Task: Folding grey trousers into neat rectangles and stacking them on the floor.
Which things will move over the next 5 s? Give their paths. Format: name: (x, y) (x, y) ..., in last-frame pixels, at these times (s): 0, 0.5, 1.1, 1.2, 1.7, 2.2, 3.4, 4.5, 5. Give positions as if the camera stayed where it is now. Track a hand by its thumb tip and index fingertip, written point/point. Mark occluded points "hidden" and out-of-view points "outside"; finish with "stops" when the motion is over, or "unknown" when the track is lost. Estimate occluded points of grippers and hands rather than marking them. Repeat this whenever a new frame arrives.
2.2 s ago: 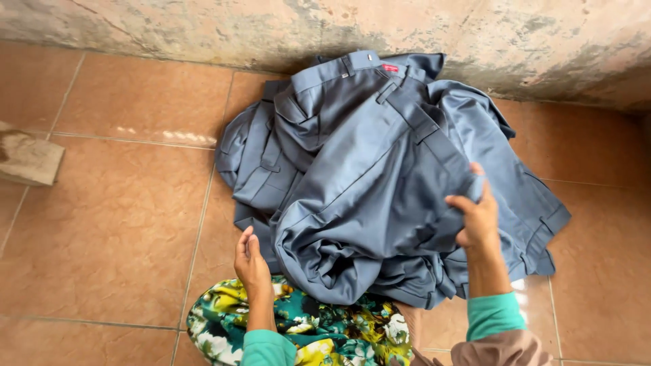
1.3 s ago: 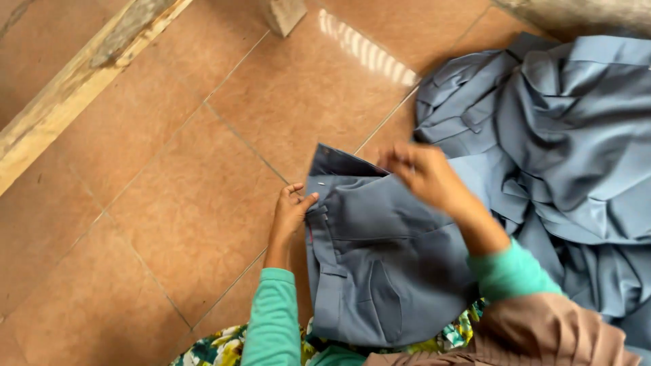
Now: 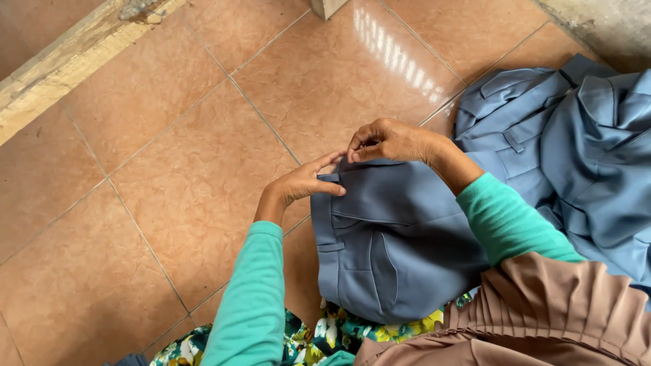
grey trousers: (407, 229) (407, 226) (366, 162) (359, 107) (307, 163) (231, 208) (203, 274) (195, 248) (209, 237)
left hand: (344, 197)/(348, 154) (321, 193)/(326, 172) (241, 139)/(243, 120) (216, 119)/(215, 100) (202, 250)/(208, 248) (174, 307)/(164, 310) (128, 314)/(148, 324) (138, 335)/(122, 360) (218, 273)/(216, 273)
right hand: (350, 160)/(348, 158) (372, 175)/(367, 165) (424, 103)/(428, 90) (425, 43)/(436, 39) (330, 185)/(330, 187) (247, 244)/(245, 245) (288, 224)/(281, 196) (320, 180)/(309, 156) (309, 174)/(311, 170)

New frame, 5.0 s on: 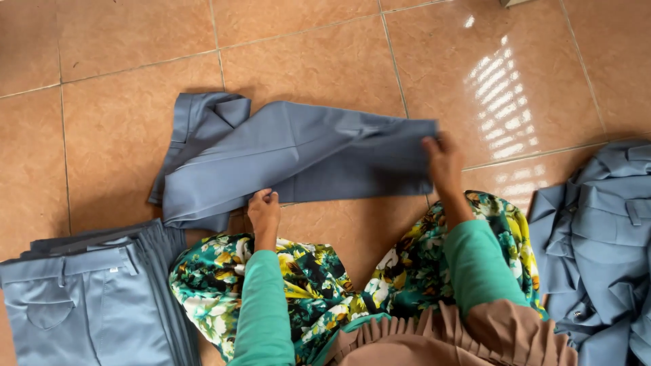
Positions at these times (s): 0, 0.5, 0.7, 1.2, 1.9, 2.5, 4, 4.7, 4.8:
grey trousers: (290, 155) (298, 159) (293, 153) (294, 154) (291, 168) (293, 168) (317, 150) (353, 146) (365, 146)
left hand: (274, 192)/(270, 191) (250, 174)/(251, 185) (225, 154)/(233, 165) (205, 180)/(206, 184) (231, 187)/(229, 198) (260, 193)/(269, 212) (330, 135)/(339, 153) (361, 179)/(357, 159) (380, 181)/(376, 159)
right hand: (421, 143)/(422, 141) (420, 129)/(432, 134) (420, 117)/(425, 114) (432, 160)/(440, 149) (426, 192)/(435, 176) (414, 165)/(421, 156) (415, 124)/(413, 106) (483, 123)/(481, 101) (480, 111)/(475, 94)

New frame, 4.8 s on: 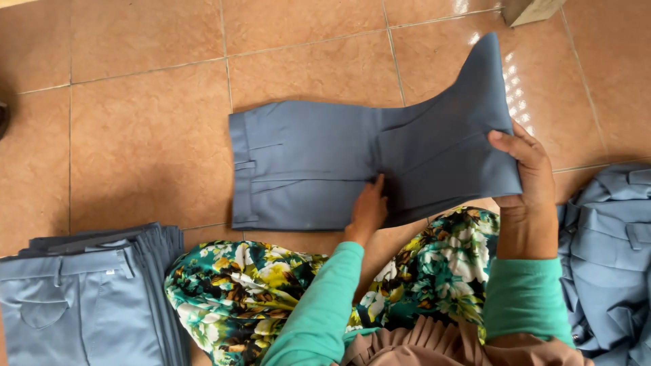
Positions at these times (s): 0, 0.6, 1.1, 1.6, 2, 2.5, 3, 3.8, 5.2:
grey trousers: (371, 163) (337, 164) (331, 167) (309, 191) (272, 165) (316, 161) (322, 200) outside (58, 351)
left hand: (385, 197)/(382, 175) (300, 183)/(277, 189) (293, 206)/(264, 202) (275, 223)/(276, 216) (294, 159)/(275, 137) (335, 212)/(342, 225) (327, 235)/(314, 226) outside (185, 258)/(138, 250)
right hand: (488, 137)/(484, 120) (369, 176)/(368, 159) (362, 230)/(367, 191) (368, 238)/(355, 201) (342, 227)/(338, 219) (359, 215)/(358, 210) (386, 180)/(378, 185) (95, 222)/(93, 186) (198, 229)/(190, 205)

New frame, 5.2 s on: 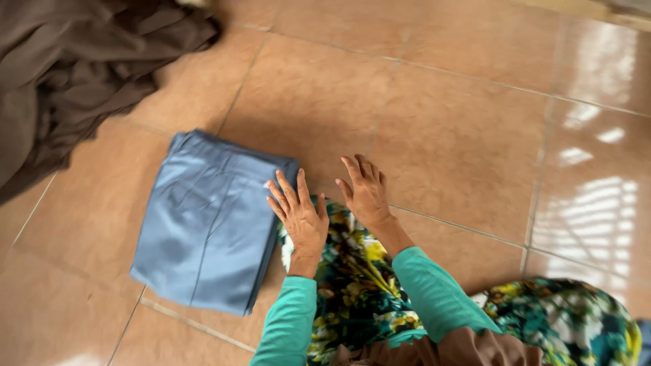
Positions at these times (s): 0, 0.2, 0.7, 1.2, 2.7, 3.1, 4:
left hand: (320, 196)/(300, 171) (371, 197)/(359, 170) (445, 213)/(443, 185) outside outside outside (601, 242)/(570, 229)
right hand: (339, 180)/(345, 158) (389, 187)/(401, 166) (465, 209)/(481, 193) outside outside outside (600, 304)/(613, 297)

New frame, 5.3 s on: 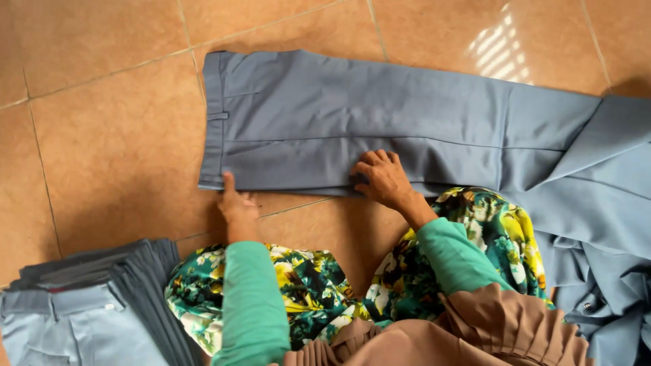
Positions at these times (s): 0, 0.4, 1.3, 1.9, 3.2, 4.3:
grey trousers: (427, 132) (420, 133) (304, 146) (304, 148) (236, 165) (237, 166)
left hand: (229, 171)/(221, 180) (300, 174)/(299, 186) (230, 190)/(238, 208) (299, 174)/(298, 196) (270, 201)/(245, 208) (247, 208)/(242, 200)
right hand: (358, 189)/(359, 176) (352, 197)/(355, 192) (334, 204)/(333, 188) (378, 173)/(376, 169) (350, 165)/(364, 129) (409, 189)/(419, 167)

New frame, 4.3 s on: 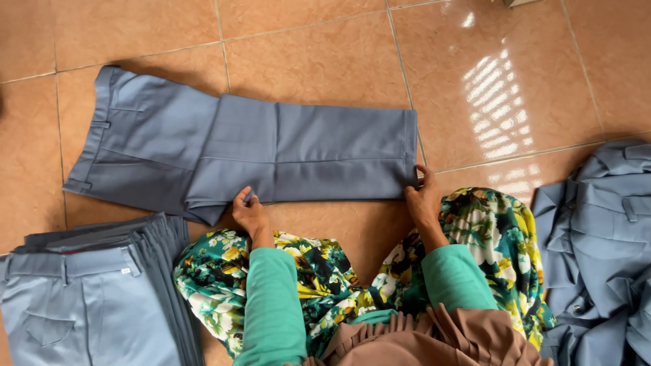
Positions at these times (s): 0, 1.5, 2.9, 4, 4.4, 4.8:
grey trousers: (249, 153) (306, 143) (363, 143) (336, 153) (311, 178) (275, 171)
left hand: (252, 197)/(248, 189) (324, 149)/(341, 147) (384, 162)/(382, 154) (303, 199)/(274, 198) (283, 217)/(287, 207) (306, 156)/(273, 142)
right hand: (410, 186)/(420, 166) (370, 139)/(372, 105) (411, 105)/(425, 102) (370, 212)/(376, 175) (368, 222)/(356, 186) (342, 218)/(340, 204)

